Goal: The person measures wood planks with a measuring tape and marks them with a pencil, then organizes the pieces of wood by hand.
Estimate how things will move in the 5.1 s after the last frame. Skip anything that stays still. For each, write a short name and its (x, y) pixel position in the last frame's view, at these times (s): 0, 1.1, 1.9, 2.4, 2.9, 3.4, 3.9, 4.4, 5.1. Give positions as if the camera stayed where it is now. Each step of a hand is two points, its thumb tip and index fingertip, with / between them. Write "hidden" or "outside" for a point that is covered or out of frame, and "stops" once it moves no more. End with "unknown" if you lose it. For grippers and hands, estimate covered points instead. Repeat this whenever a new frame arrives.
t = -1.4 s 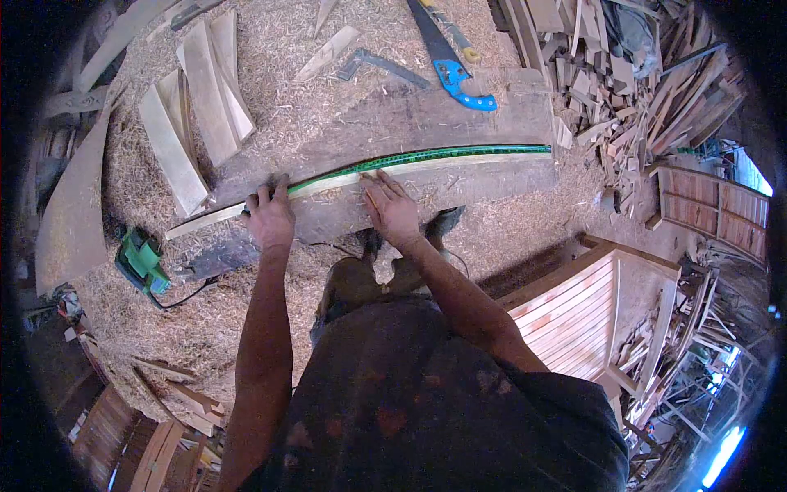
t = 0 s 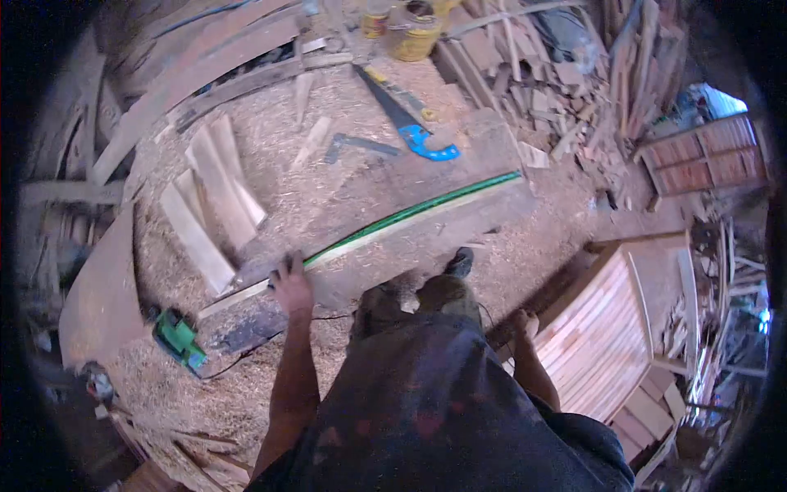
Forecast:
green measuring tape: (406, 214) (411, 209) (409, 212) (411, 213) (416, 212) (429, 205) (416, 202) (422, 210) (410, 210)
right hand: (517, 309)/(516, 310) (539, 320)/(538, 321) (524, 321)/(522, 325) (479, 311)/(480, 318) (459, 334)/(455, 338) (437, 347)/(434, 347) (438, 352)/(435, 354) (457, 353)/(452, 353) (494, 347)/(490, 350)

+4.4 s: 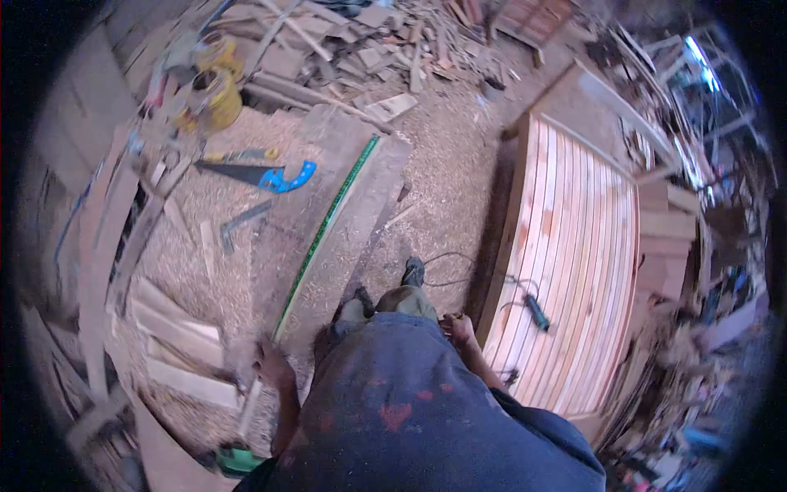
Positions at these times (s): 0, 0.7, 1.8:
right hand: (445, 314)/(442, 316) (471, 287)/(471, 291) (427, 262)/(421, 264)

